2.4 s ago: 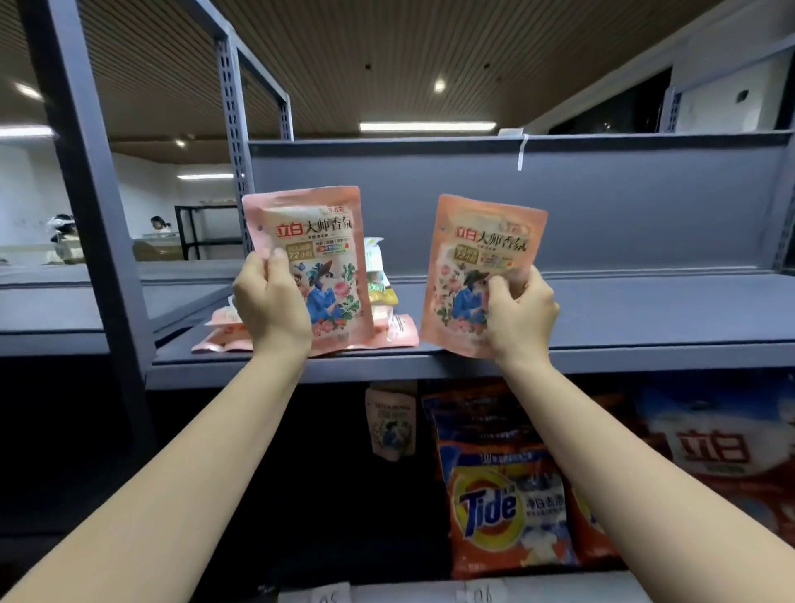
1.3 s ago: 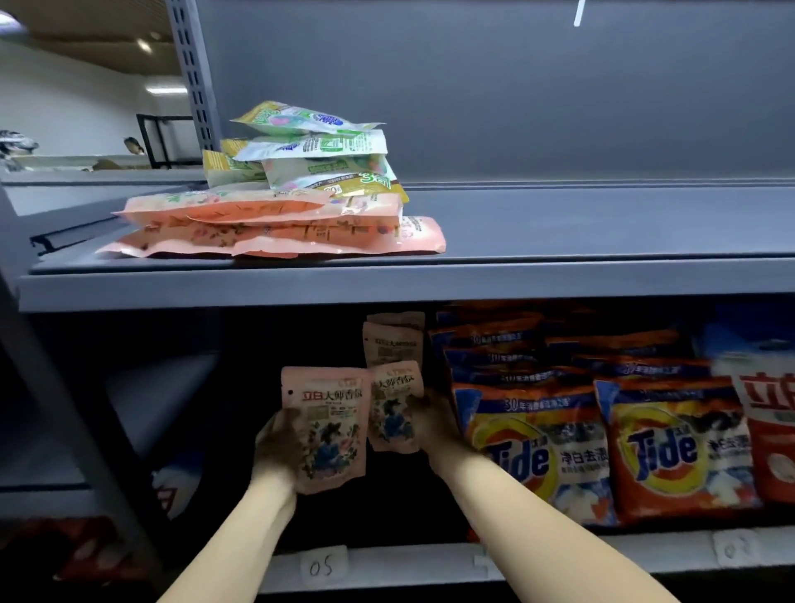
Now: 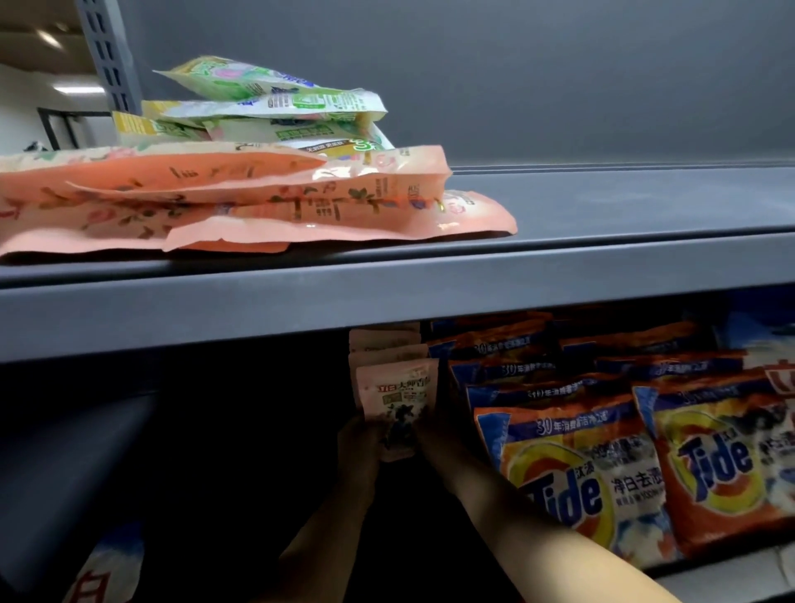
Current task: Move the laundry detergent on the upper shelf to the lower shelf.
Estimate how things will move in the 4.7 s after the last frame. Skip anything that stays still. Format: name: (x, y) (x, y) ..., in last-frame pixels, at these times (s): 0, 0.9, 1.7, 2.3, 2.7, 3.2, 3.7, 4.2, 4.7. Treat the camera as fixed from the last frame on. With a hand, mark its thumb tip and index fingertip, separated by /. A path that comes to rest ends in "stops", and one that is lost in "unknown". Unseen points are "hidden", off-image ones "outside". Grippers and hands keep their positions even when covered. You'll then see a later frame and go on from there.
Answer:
pink detergent pouch: (399, 408) (427, 417) stops
pink detergent pouch: (174, 168) (174, 168) (174, 168) (192, 135) (217, 198) (213, 202) (138, 144) (313, 456) (326, 530)
pink detergent pouch: (348, 175) (348, 175) (348, 175) (294, 167) (353, 160) (544, 13) (666, 36) (638, 345) (439, 445)
left hand: (388, 428)/(392, 416) (384, 442)/(365, 429) (58, 48)/(72, 2) (141, 106)/(175, 98) (147, 143)/(161, 177) (158, 102)/(128, 141) outside (204, 421)/(238, 458) (272, 534)/(280, 521)
right hand: (412, 383)/(415, 394) (422, 447)/(426, 403) (524, 85)/(521, 158) (299, 161)/(312, 152) (429, 112)/(402, 132) outside/(614, 10) outside/(724, 15) (746, 287)/(756, 366) (479, 457)/(467, 444)

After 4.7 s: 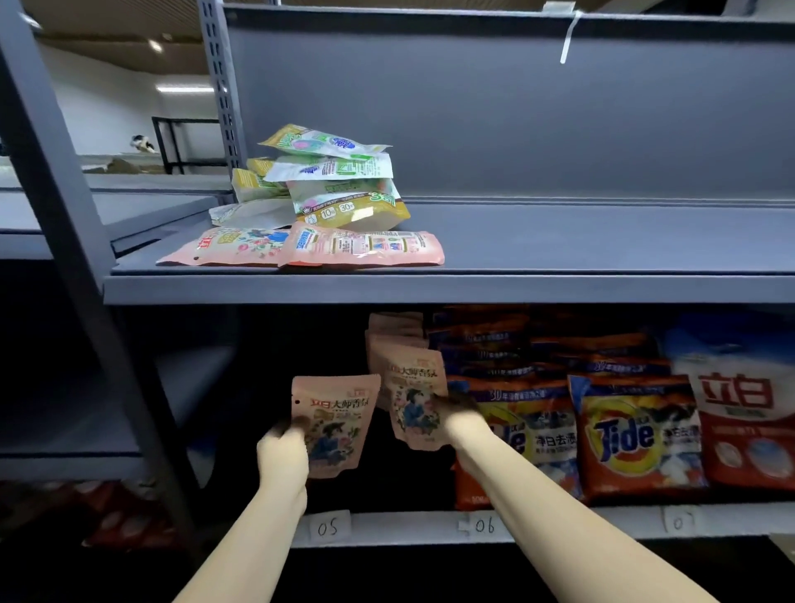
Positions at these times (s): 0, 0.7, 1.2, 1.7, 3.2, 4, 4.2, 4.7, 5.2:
pink detergent pouch: (333, 424) (371, 413) (383, 397) (401, 395) stops
pink detergent pouch: (412, 393) (391, 363) (395, 347) stops
pink detergent pouch: (230, 247) (230, 247) (230, 247) (230, 247) (256, 250) (287, 243) (305, 212) (355, 181) (338, 180)
pink detergent pouch: (363, 247) (363, 247) (363, 247) (363, 247) (348, 243) (354, 225) (408, 173) (460, 175) (486, 182)
left hand: (303, 420)/(308, 416) (363, 424)/(359, 408) (382, 418)/(379, 401) (394, 405)/(383, 396) (240, 245)/(220, 220) (228, 221)/(208, 191) (237, 170)/(229, 125) (337, 170)/(344, 150) (289, 180)/(309, 180)
right hand: (433, 400)/(432, 396) (400, 368)/(413, 343) (406, 415)/(408, 411) (442, 418)/(450, 418) (344, 256)/(344, 223) (379, 215)/(374, 221) (450, 170)/(431, 178) (488, 187)/(465, 167) (528, 175)/(500, 196)

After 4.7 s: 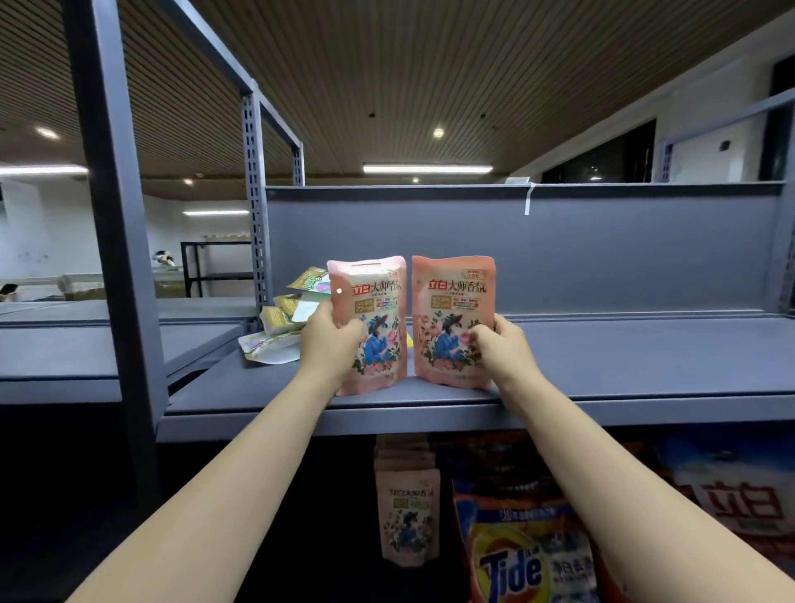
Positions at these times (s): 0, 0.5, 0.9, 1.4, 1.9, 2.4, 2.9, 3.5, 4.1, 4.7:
pink detergent pouch: (369, 324) (356, 328) (364, 424) (373, 526) (383, 567) (390, 558) (410, 542) stops
pink detergent pouch: (453, 321) (472, 329) (483, 431) (440, 536) (405, 513) (391, 496) (391, 496) (391, 496) hidden hidden
left hand: (357, 322)/(362, 307) (322, 336)/(338, 338) (334, 422)/(337, 448) (340, 527)/(357, 528) (352, 567)/(363, 568) (382, 574)/(385, 557) (412, 572)/(407, 551) (385, 573)/(373, 572) (385, 513)/(383, 515) (317, 327)/(314, 327)
right hand: (476, 330)/(457, 316) (506, 326)/(486, 341) (526, 418)/(513, 448) (468, 533)/(456, 536) (424, 541)/(419, 539) (430, 563)/(433, 559) (428, 564)/(438, 535) (434, 585)/(444, 569) (432, 525)/(430, 504) (400, 334)/(399, 352)

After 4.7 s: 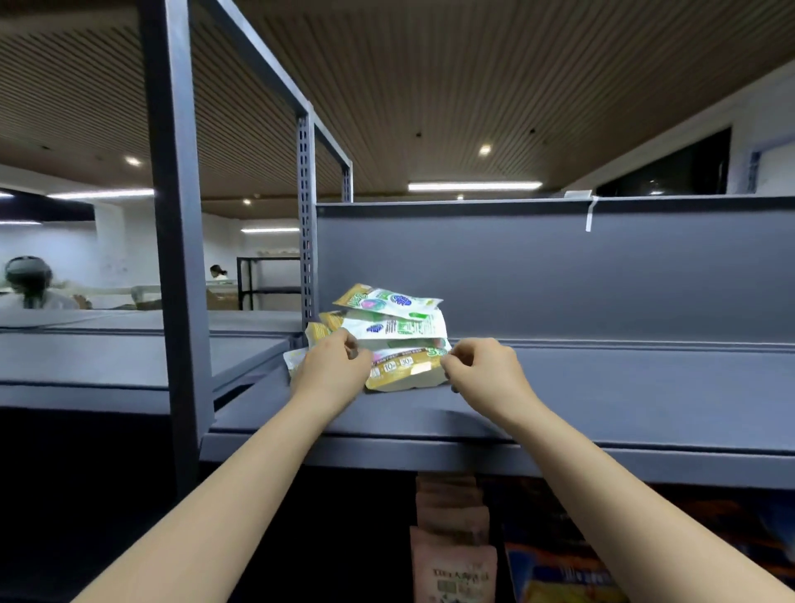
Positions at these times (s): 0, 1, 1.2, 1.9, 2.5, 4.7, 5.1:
white and gold detergent pod pouch: (388, 301) (394, 307) (396, 315) (386, 349) (357, 340) (367, 485) (362, 465)
white and gold detergent pod pouch: (391, 326) (398, 337) (420, 341) (490, 319) (501, 347) (357, 543) (354, 516)
left hand: (362, 348)/(359, 347) (372, 308)/(374, 313) (384, 325)/(379, 330) (358, 335)/(335, 333) (331, 354)/(337, 350) (324, 498)/(339, 500) (331, 521)/(342, 513)
right hand: (451, 359)/(450, 378) (428, 333)/(419, 335) (454, 341)/(445, 347) (529, 336)/(526, 339) (533, 353)/(528, 362) (381, 563)/(376, 551) (378, 517)/(382, 514)

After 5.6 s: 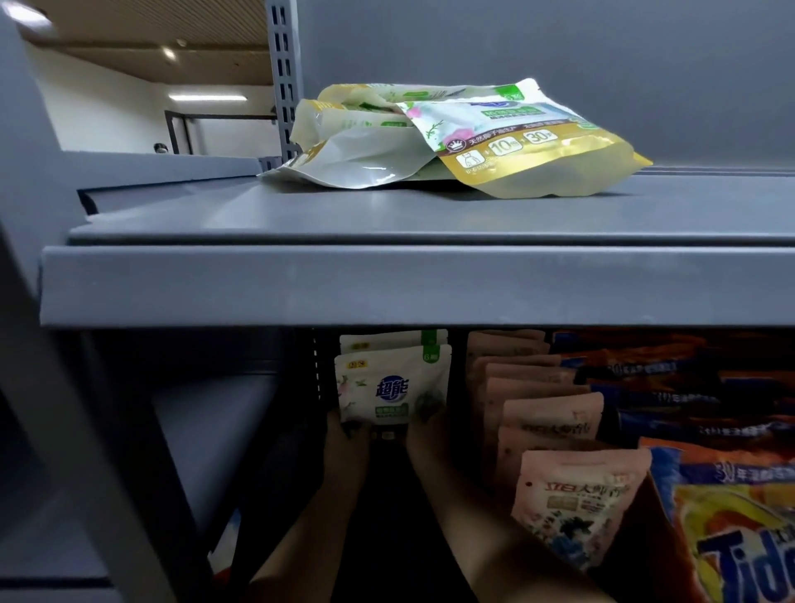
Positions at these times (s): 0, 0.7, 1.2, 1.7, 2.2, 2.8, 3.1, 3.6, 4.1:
white and gold detergent pod pouch: (393, 393) (435, 399) stops
white and gold detergent pod pouch: (519, 140) (519, 140) (519, 140) (505, 129) (495, 172) (620, 118) (649, 75) (635, 54) outside
white and gold detergent pod pouch: (385, 96) (385, 96) (385, 96) (385, 96) (422, 93) (507, 68) (453, 167) (450, 177) hidden
left hand: (368, 423)/(348, 398) (353, 433)/(344, 430) unknown
right hand: (419, 401)/(437, 403) (436, 448)/(450, 408) outside (662, 27)/(642, 46) (560, 135)/(576, 138) (769, 65)/(745, 57) (785, 1)/(779, 10) (743, 29)/(764, 42) outside

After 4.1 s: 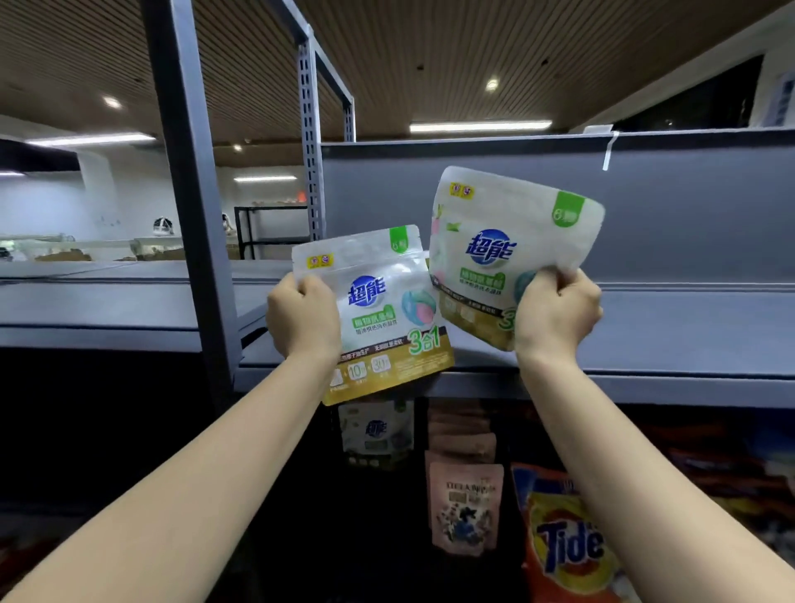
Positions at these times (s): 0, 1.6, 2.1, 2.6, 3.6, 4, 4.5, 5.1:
white and gold detergent pod pouch: (507, 257) hidden (375, 479) (379, 459) (374, 451) stops
white and gold detergent pod pouch: (373, 315) hidden (365, 417) (365, 417) hidden hidden hidden hidden

